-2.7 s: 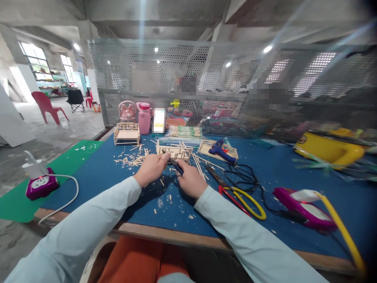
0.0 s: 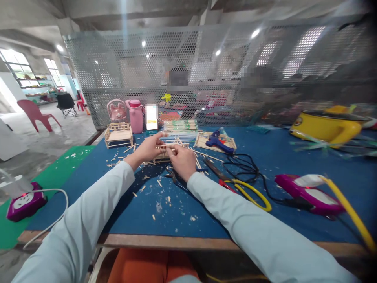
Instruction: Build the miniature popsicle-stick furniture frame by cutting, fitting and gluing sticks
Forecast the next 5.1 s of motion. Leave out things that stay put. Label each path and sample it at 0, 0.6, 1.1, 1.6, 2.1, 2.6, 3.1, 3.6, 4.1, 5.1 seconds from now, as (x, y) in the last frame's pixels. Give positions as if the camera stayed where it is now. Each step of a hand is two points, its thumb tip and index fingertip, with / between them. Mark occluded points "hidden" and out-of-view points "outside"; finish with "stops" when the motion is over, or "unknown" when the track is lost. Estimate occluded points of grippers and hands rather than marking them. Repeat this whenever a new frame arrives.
left hand: (166, 151)/(169, 137) (165, 151)/(168, 137) (163, 153)/(169, 139) (166, 151)/(167, 138) (165, 150)/(167, 131) (166, 150)/(165, 127) (165, 151)/(165, 131) (168, 155)/(165, 132) (167, 164)/(159, 134) (164, 158)/(161, 143)

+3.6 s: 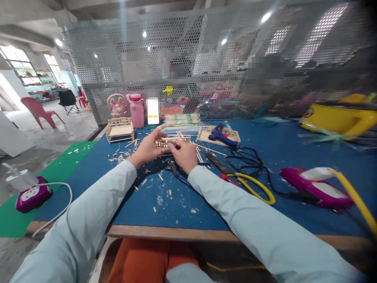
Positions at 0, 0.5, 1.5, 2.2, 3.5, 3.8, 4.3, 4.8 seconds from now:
left hand: (169, 150)/(166, 126) (168, 158)/(160, 128) (165, 152)/(162, 137) (165, 152)/(162, 137) (165, 152)/(162, 137) (165, 153)/(162, 137) (165, 152)/(162, 137) (160, 150)/(156, 134)
right hand: (169, 144)/(166, 141) (171, 146)/(169, 142) (168, 142)/(167, 142) (168, 144)/(166, 141) (168, 143)/(172, 146) (168, 143)/(172, 146) (167, 141)/(169, 144) (210, 109)/(207, 106)

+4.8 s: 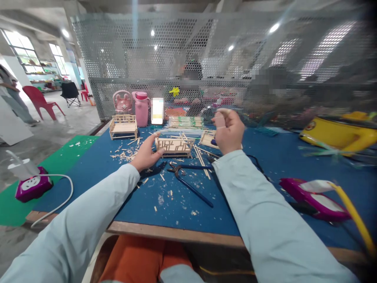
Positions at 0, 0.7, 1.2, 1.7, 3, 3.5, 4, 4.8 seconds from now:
blue hot glue gun: (214, 141) (224, 137) (254, 121) (208, 135) (197, 136) (196, 138) (195, 137) (222, 126)
left hand: (164, 150)/(161, 133) (155, 140)/(155, 137) (161, 152)/(157, 144) (160, 142)/(157, 144) stops
right hand: (218, 114)/(214, 110) (224, 146)/(226, 140) (237, 125)/(237, 125) (197, 141)/(192, 134) (191, 143)/(189, 134) (191, 145)/(188, 136) (190, 145)/(188, 135) (217, 130)/(225, 124)

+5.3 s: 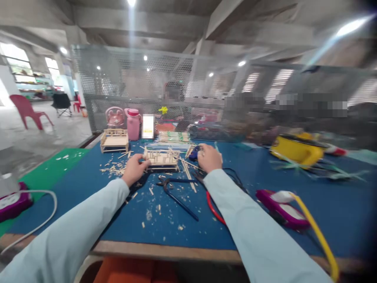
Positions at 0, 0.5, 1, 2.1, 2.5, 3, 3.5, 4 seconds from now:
right hand: (198, 152)/(197, 147) (168, 166)/(164, 166) (176, 188)/(187, 189) (152, 189)/(151, 192) (150, 189)/(152, 192) (152, 190)/(148, 192) (165, 163)/(168, 164) (168, 160)/(169, 162)

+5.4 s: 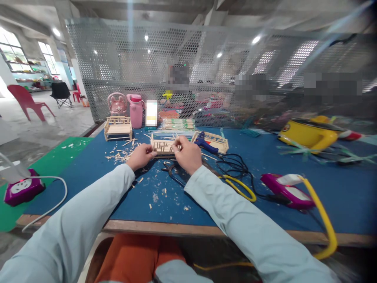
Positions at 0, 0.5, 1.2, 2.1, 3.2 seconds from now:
miniature stick furniture frame with lattice panel: (167, 146) (167, 147) (166, 137) (171, 145) (170, 145)
left hand: (156, 153)/(154, 155) (157, 151)/(152, 157) (154, 141)/(153, 147) (158, 149)/(155, 155) (138, 137)/(138, 143)
right hand: (175, 146)/(174, 146) (187, 145)/(190, 143) (164, 168)/(161, 169) (188, 154)/(184, 151) (171, 173)/(173, 175)

